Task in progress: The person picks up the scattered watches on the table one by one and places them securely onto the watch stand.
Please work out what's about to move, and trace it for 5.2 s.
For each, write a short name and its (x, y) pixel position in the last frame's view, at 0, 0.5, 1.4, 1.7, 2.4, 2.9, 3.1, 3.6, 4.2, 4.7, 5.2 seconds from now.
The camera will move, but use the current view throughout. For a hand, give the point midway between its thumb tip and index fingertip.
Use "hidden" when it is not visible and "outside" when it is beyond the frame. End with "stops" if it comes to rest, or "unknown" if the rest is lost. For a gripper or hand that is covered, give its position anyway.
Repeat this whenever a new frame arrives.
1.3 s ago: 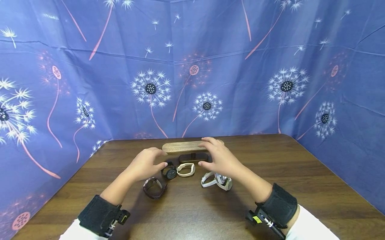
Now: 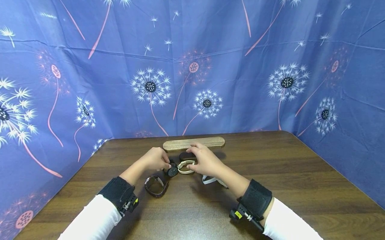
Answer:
black watch: (172, 171) (173, 170) (178, 155) (184, 150) (191, 151) (193, 148) (192, 150) (190, 149) (190, 150) (167, 146) (152, 139)
left hand: (172, 168) (173, 171) (177, 156) (183, 152) (191, 152) (195, 150) (194, 150) (194, 150) (194, 151) (171, 148) (157, 141)
right hand: (190, 160) (191, 162) (192, 155) (192, 152) (194, 152) (195, 150) (195, 152) (195, 152) (198, 148) (216, 133) (225, 128)

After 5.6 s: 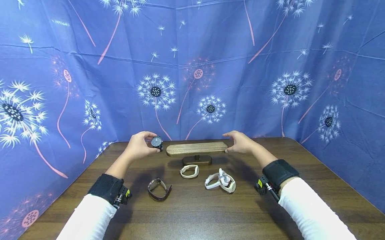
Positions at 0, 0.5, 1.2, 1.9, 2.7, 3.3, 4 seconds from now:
black watch: (156, 143) (161, 146) (169, 149) (173, 150) (174, 149) (180, 149) (187, 148)
left hand: (160, 145) (165, 148) (171, 152) (174, 151) (176, 150) (181, 150) (189, 149)

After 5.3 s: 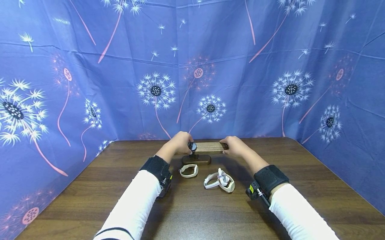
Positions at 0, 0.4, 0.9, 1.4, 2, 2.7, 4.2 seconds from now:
brown-strap watch with white face: (160, 189) (160, 189) (160, 189) (160, 189) (157, 188) (160, 180) (198, 157)
left hand: (195, 149) (193, 146) (181, 145) (170, 159) (156, 175) (159, 172) (200, 157)
right hand: (225, 148) (226, 145) (220, 147) (213, 155) (215, 157) (211, 158) (206, 153)

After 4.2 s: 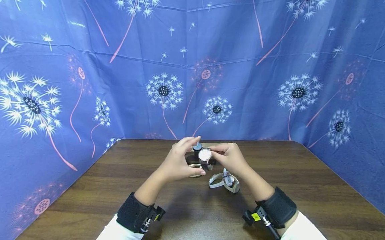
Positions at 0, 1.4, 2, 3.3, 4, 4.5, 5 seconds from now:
brown-strap watch with white face: (205, 156) (173, 141) (164, 145) (174, 148) (177, 148) (179, 148) (183, 148)
left hand: (207, 156) (176, 143) (166, 147) (176, 151) (179, 150) (182, 151) (187, 151)
right hand: (212, 153) (233, 142) (239, 148) (236, 151) stops

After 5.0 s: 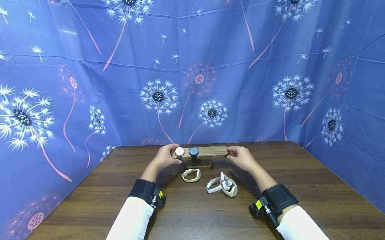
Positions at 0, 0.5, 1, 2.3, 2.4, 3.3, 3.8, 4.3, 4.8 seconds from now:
white-strap watch with round face: (226, 182) (226, 182) (226, 182) (224, 183) (224, 182) (224, 180) (224, 175) (218, 166) (206, 154)
left hand: (183, 156) (188, 157) (187, 155) (181, 178) (181, 178) (183, 177) (185, 175) (194, 163) (201, 155)
right hand: (232, 154) (232, 154) (231, 154) (226, 182) (227, 182) (228, 175) (228, 169) (224, 162) (212, 154)

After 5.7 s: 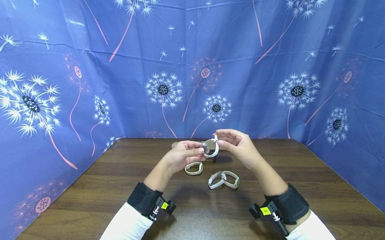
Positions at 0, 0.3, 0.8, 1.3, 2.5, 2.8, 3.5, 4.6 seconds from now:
white-strap watch with round face: (210, 147) (204, 138) (210, 145) (211, 145) (206, 157) (208, 158) (208, 158) (212, 150)
left hand: (207, 150) (202, 143) (206, 147) (211, 151) (208, 151) (208, 153) (209, 154) (216, 155)
right hand: (221, 138) (214, 143) (219, 142) (222, 140) (210, 156) (210, 156) (209, 158) (214, 150)

